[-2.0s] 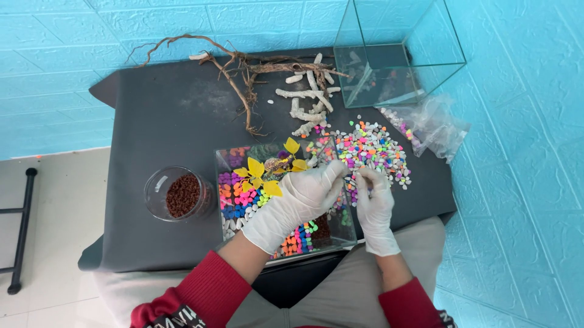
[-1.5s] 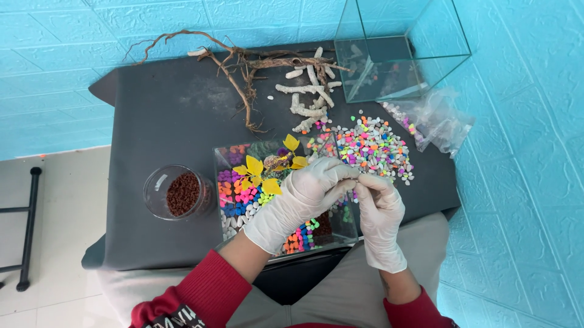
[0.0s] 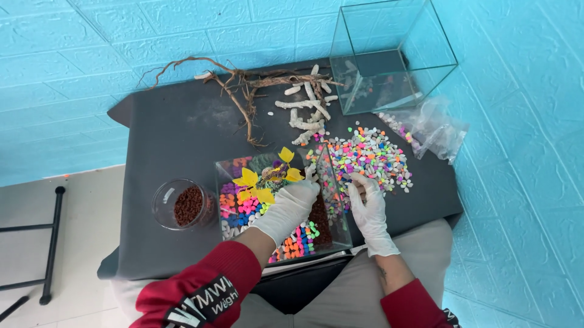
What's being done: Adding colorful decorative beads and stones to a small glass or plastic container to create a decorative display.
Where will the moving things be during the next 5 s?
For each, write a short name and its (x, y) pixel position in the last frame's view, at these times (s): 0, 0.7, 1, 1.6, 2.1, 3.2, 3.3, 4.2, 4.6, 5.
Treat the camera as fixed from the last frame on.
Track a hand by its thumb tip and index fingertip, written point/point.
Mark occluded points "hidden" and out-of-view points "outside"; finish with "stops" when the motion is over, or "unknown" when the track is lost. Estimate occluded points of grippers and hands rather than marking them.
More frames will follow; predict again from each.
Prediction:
left hand: (319, 200)/(312, 197) (315, 191)/(308, 192) (317, 190)/(311, 191) (315, 221)/(308, 217) (205, 246)/(194, 225) (228, 242)/(211, 217) (229, 241)/(213, 216) (226, 241)/(212, 217) (225, 248)/(207, 223) (230, 244)/(210, 216)
right hand: (352, 185)/(354, 174) (352, 185)/(355, 173) (351, 185)/(355, 174) (370, 181)/(369, 172) (349, 177)/(349, 170) (305, 183)/(305, 183) (303, 185)/(307, 184) (306, 182)/(309, 177) (297, 191)/(296, 183) (367, 183)/(363, 178)

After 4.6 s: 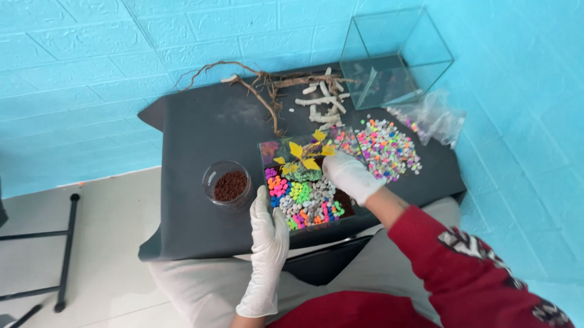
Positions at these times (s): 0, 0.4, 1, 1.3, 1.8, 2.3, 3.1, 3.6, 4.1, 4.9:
left hand: (276, 211)/(261, 188) (277, 211)/(260, 186) (277, 205)/(262, 181) (275, 207)/(262, 182) (275, 209)/(261, 185) (277, 210)/(262, 186) (279, 210)/(263, 184) (266, 199)/(259, 187) (277, 210)/(262, 184) (275, 208)/(259, 183)
right hand: (328, 168)/(325, 164) (395, 152)/(390, 150) (375, 165)/(376, 160) (375, 164)/(375, 161) (338, 183)/(336, 186) (348, 196)/(341, 192) (349, 192)/(343, 188) (344, 172)/(343, 177) (376, 186)/(377, 183) (361, 168)/(361, 168)

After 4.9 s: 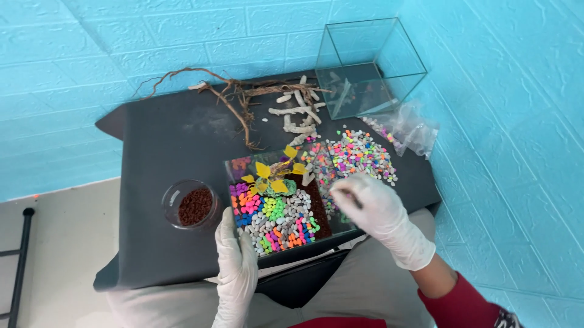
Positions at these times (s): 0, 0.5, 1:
right hand: (335, 194)/(336, 194) (322, 215)/(304, 173) (320, 208)/(308, 192)

